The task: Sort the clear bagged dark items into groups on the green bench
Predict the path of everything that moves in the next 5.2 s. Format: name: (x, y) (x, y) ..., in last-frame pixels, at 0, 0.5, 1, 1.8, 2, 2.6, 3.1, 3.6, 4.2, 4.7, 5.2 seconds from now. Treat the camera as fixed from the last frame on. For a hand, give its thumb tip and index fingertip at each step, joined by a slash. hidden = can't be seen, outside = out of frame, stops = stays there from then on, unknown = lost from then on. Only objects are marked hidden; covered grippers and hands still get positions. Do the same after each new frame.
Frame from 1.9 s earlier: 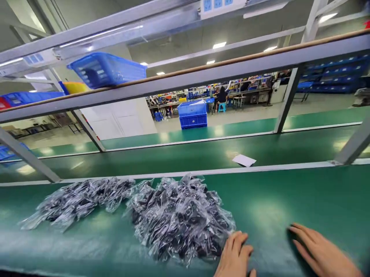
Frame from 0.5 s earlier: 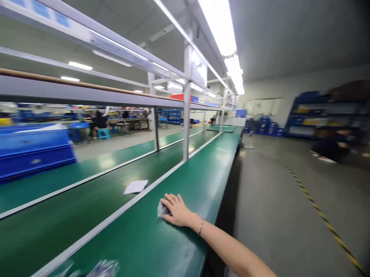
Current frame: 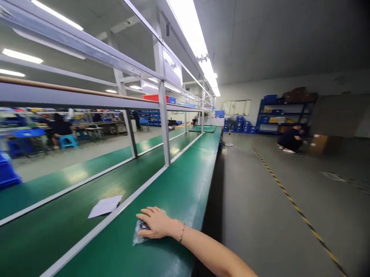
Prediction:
clear bag with dark item: (142, 229) (136, 242) (152, 214) stops
clear bag with dark item: hidden outside outside (93, 270) stops
clear bag with dark item: hidden hidden outside outside outside outside outside (89, 266) outside outside hidden
clear bag with dark item: hidden hidden hidden hidden hidden outside outside outside outside (86, 266) hidden
clear bag with dark item: hidden hidden hidden hidden hidden hidden hidden hidden hidden outside (97, 268)
right hand: (138, 236)/(138, 211) (147, 242)/(143, 223) outside outside outside (129, 217)/(125, 217) (119, 254)/(115, 241) (116, 254)/(107, 247) outside outside (104, 245)/(118, 240)

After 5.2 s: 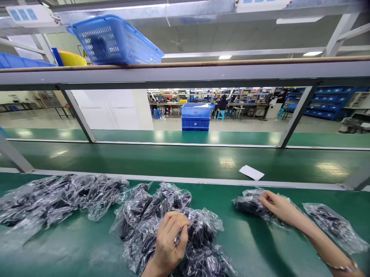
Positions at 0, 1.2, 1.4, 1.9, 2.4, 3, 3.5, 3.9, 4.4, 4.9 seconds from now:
clear bag with dark item: (250, 204) (257, 209) (257, 209) hidden hidden hidden hidden hidden hidden hidden
clear bag with dark item: hidden (210, 221) (216, 226) (243, 217) (243, 217) hidden hidden hidden hidden hidden
clear bag with dark item: hidden (214, 266) (214, 266) (214, 274) (268, 251) hidden hidden hidden hidden hidden
clear bag with dark item: hidden hidden hidden outside outside (235, 247) hidden hidden hidden hidden
clear bag with dark item: hidden hidden hidden hidden hidden (188, 233) (189, 225) (202, 228) (195, 228) hidden
clear bag with dark item: hidden hidden hidden hidden hidden hidden (200, 219) (222, 213) (222, 208) (222, 208)
left hand: (183, 227)/(190, 228) (179, 223)/(186, 224) (179, 223)/(186, 224) (181, 223)/(188, 225) (168, 216)/(174, 216) (117, 258)/(124, 255) (116, 256)/(124, 255) (125, 263)/(131, 260) (118, 263)/(125, 261) (117, 261)/(124, 261)
right hand: (259, 196)/(266, 203) (209, 229)/(207, 212) (223, 219)/(225, 221) (219, 275)/(209, 257) outside/(199, 260) (248, 259)/(240, 248) (219, 226)/(208, 227) (245, 212)/(230, 213) (204, 247)/(193, 242) (183, 224)/(177, 210)

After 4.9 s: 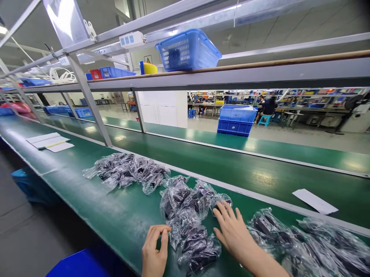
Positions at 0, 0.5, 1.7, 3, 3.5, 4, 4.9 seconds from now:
clear bag with dark item: (221, 205) (254, 197) hidden hidden hidden hidden hidden
clear bag with dark item: (202, 198) (202, 198) (238, 190) stops
clear bag with dark item: (201, 254) (201, 254) (201, 254) (237, 243) hidden hidden hidden
clear bag with dark item: hidden hidden (185, 227) (185, 227) (196, 243) (209, 242) (209, 242)
clear bag with dark item: hidden hidden hidden (185, 200) (185, 200) (196, 204) (215, 210)
left hand: (165, 230)/(169, 233) (166, 230)/(171, 233) (165, 229)/(170, 233) (165, 230)/(170, 234) (164, 230)/(169, 235) (163, 230)/(169, 235) (155, 221)/(156, 213)
right hand: (218, 224)/(213, 209) (246, 201)/(251, 203) (248, 207)/(245, 200) (254, 252)/(238, 243) (214, 238)/(203, 234) unknown

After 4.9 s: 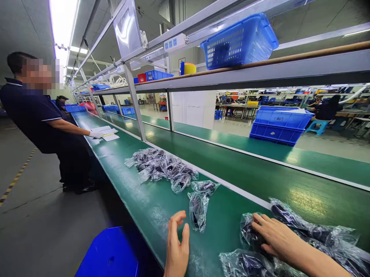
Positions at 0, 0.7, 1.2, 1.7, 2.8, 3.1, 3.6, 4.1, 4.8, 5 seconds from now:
clear bag with dark item: (205, 187) (197, 193) (240, 206) hidden hidden hidden hidden hidden hidden hidden
clear bag with dark item: (180, 182) (180, 182) (182, 180) (214, 207) hidden hidden hidden hidden hidden hidden
clear bag with dark item: hidden hidden (190, 172) (182, 169) (213, 190) hidden hidden hidden hidden hidden
clear bag with dark item: hidden hidden hidden hidden (171, 163) (170, 164) (217, 188) (217, 189) hidden hidden
clear bag with dark item: hidden hidden hidden hidden hidden (162, 171) (167, 174) (176, 177) hidden hidden
clear bag with dark item: hidden hidden hidden hidden hidden hidden (174, 163) (174, 163) (186, 172) (203, 182)
right hand: (269, 241)/(255, 229) (203, 196)/(199, 188) (216, 188)/(213, 186) (185, 174)/(185, 165) (195, 183)/(185, 177) (173, 167)/(173, 170) (219, 177)/(222, 183) (224, 180)/(214, 178) (183, 165)/(184, 166) (200, 173)/(200, 176)

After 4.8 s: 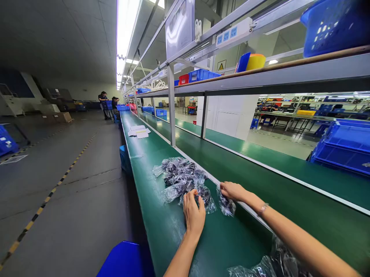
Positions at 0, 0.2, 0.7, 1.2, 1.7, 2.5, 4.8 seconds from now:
clear bag with dark item: (225, 202) (254, 230) hidden hidden hidden hidden hidden
clear bag with dark item: (204, 198) (204, 199) (243, 233) hidden hidden hidden hidden
clear bag with dark item: hidden hidden (187, 196) (195, 212) (215, 266) (215, 266) hidden
clear bag with dark item: hidden hidden (173, 192) (177, 190) (190, 199) (194, 243) hidden
clear bag with dark item: hidden hidden hidden hidden (183, 183) (183, 183) (227, 206)
left hand: (197, 197)/(198, 193) (208, 204)/(206, 194) (242, 240)/(240, 234) (169, 192)/(170, 191) (186, 207)/(187, 198) (174, 216)/(176, 209) (193, 173)/(194, 168)
right hand: (221, 191)/(221, 192) (248, 212)/(247, 216) (221, 193)/(220, 194) (195, 212)/(196, 199) (227, 226)/(224, 219) (204, 244)/(209, 236) (232, 215)/(225, 202)

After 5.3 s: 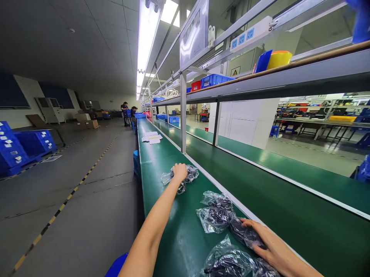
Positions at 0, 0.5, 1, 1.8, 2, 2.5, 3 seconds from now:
clear bag with dark item: (179, 173) (231, 209) (232, 212) hidden hidden hidden hidden
clear bag with dark item: (180, 188) (180, 188) (180, 191) (199, 230) stops
clear bag with dark item: hidden hidden (172, 182) (172, 182) (175, 183) (188, 215) (188, 215)
clear bag with dark item: hidden (189, 174) (189, 174) (189, 174) (189, 174) (189, 174) (207, 195)
left hand: (186, 169)/(185, 168) (226, 184)/(220, 188) (180, 201)/(181, 190) (192, 206)/(192, 200) (179, 187)/(177, 178) (192, 183)/(187, 175) (204, 179)/(201, 177)

